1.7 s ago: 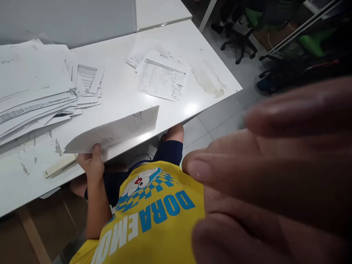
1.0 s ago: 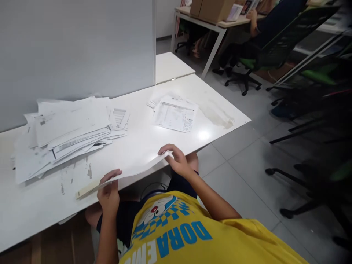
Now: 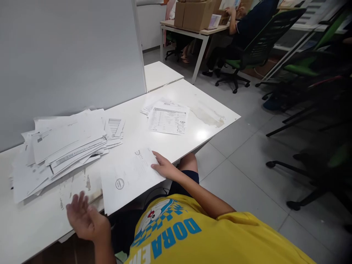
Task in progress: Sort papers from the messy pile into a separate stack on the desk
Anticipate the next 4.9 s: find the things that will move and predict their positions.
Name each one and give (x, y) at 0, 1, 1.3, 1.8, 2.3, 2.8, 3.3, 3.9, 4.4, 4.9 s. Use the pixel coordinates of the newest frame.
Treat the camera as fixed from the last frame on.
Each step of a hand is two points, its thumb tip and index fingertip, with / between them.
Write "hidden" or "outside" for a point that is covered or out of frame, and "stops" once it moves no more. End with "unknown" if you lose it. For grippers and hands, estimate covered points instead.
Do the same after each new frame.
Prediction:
white paper with round stamp: (131, 180) (126, 184) (126, 183) (100, 162) (74, 141) stops
cream stapler: (93, 197) (99, 194) (99, 191) (99, 193) (98, 192) (100, 191) (101, 191) (95, 197) stops
printed receipt form with BCA logo: (168, 120) (168, 120) (168, 120) (168, 120) (168, 120) (167, 126) (158, 149) (160, 152) stops
certificate with dark border: hidden hidden hidden hidden hidden (168, 112) (161, 130) stops
left hand: (96, 201)/(72, 196) (107, 197)/(101, 183) (105, 197)/(102, 182) (105, 192)/(102, 183) (106, 191)/(101, 185) (107, 190)/(100, 181) (109, 193)/(101, 181) (151, 177)/(152, 162) stops
right hand: (151, 165)/(148, 150) (144, 172)/(141, 158) (143, 172)/(140, 157) unknown

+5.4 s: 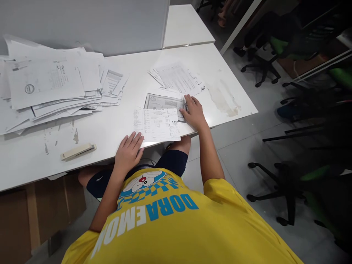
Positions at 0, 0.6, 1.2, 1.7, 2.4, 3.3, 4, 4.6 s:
certificate with dark border: (165, 105) (166, 105) (167, 104) (161, 104) (168, 104) (192, 86) (136, 147) (129, 155)
left hand: (142, 149)/(145, 136) (142, 150)/(146, 136) (142, 150)/(145, 138) (141, 149)/(145, 137) (142, 149)/(145, 136) (142, 149)/(146, 136) (127, 160)/(135, 146) (122, 168)/(128, 153)
right hand: (180, 108)/(184, 96) (178, 106)/(185, 94) (179, 106)/(184, 97) (182, 101)/(184, 89) (191, 96)/(195, 88) (203, 99)/(203, 92) (152, 145)/(150, 145) (177, 139)/(173, 127)

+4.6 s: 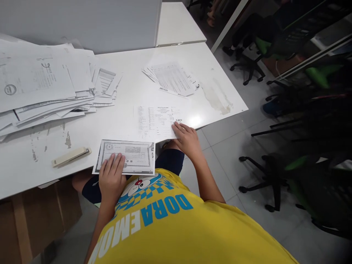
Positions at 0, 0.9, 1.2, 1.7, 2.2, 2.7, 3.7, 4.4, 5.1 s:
cream stapler: (71, 157) (71, 157) (71, 157) (71, 157) (71, 157) (71, 157) (71, 157) (71, 157) (80, 156)
printed receipt form with BCA logo: (157, 122) (132, 142) (132, 144) (130, 137) (131, 127) (132, 128) (123, 124) (121, 135) (117, 149)
left hand: (120, 171)/(125, 155) (133, 165)/(139, 153) (133, 163)/(139, 149) (129, 160)/(120, 143) (115, 141)/(93, 127) (113, 142)/(98, 127) (106, 139)/(80, 125) (88, 149)/(70, 136) (80, 163)/(82, 148)
right hand: (174, 138)/(169, 126) (155, 158)/(146, 145) (164, 149)/(160, 148) (158, 146)/(156, 144) (162, 133)/(161, 130) (158, 130)/(161, 119) (156, 126)/(157, 116) (148, 131)/(150, 123) (146, 142)/(147, 132)

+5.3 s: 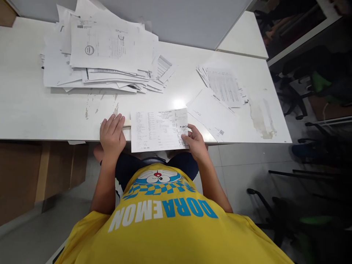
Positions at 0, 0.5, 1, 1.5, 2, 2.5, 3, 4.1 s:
printed receipt form with BCA logo: (159, 131) (155, 132) (155, 132) (155, 131) (156, 131) (151, 31) (108, 47) (108, 47)
white sheet with QR code: (211, 114) (211, 114) (211, 114) (211, 114) (211, 114) (211, 114) (211, 114) (168, 131)
left hand: (119, 129)/(125, 118) (120, 130)/(126, 118) (120, 130)/(128, 120) (118, 129)/(126, 117) (119, 130)/(127, 117) (117, 132)/(125, 118) (114, 134)/(124, 119) (158, 126)/(157, 122)
right hand: (182, 135)/(182, 126) (177, 135)/(178, 127) (177, 135)/(177, 127) (178, 135)/(177, 127) (178, 134)/(177, 126) (172, 55)/(170, 48) (193, 74)/(199, 64) (172, 147)/(171, 134)

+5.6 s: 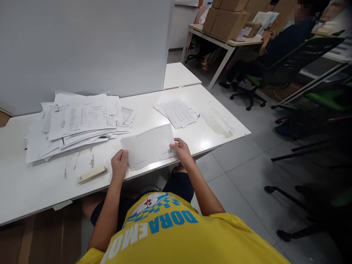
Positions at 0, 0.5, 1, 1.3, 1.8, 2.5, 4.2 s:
cream stapler: (92, 175) (92, 175) (99, 177) (97, 177) (98, 177) (95, 173) (90, 177)
white sheet with QR code: (149, 147) (148, 150) (133, 169) (129, 169) (130, 168) (79, 118) (80, 119)
sheet with printed table: (179, 112) (179, 112) (179, 112) (179, 112) (179, 112) (179, 112) (199, 149)
left hand: (126, 151)/(122, 162) (129, 156)/(126, 155) (110, 177)/(96, 164) (101, 176)/(95, 164) (101, 180)/(100, 167) (100, 174)/(91, 163) (137, 159)/(137, 146)
right hand: (170, 145)/(171, 142) (167, 147)/(166, 143) (152, 160)/(148, 155) (146, 162)/(142, 157) (148, 161)/(145, 157) (99, 113)/(107, 105) (172, 147)/(170, 135)

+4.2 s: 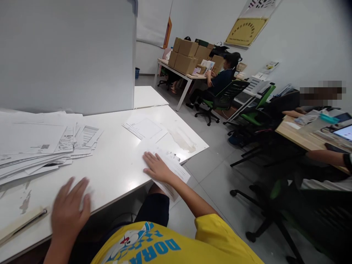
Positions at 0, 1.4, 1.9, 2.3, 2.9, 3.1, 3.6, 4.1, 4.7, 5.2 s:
cream stapler: (20, 225) (20, 225) (20, 225) (20, 225) (20, 225) (20, 225) (20, 225) (20, 225) (30, 227) (33, 227)
sheet with printed table: (168, 170) (147, 187) (141, 186) (141, 188) (123, 183) (115, 172) (99, 170) (97, 177) (90, 207) (84, 211)
left hand: (98, 190)/(100, 174) (119, 171)/(114, 160) (120, 173)/(113, 161) (121, 174)/(115, 162) (108, 174)/(108, 175) (86, 183)/(85, 184) (71, 186)/(70, 182) (64, 189)/(57, 182) (42, 236)/(40, 218) (39, 236)/(44, 217)
right hand: (143, 169)/(141, 156) (143, 169)/(142, 161) (138, 162)/(141, 161) (141, 158)/(141, 157) (140, 141)/(138, 138) (147, 132)/(148, 129) (127, 160)/(126, 157) (127, 168)/(126, 167) (121, 192)/(119, 184) (117, 195)/(116, 185)

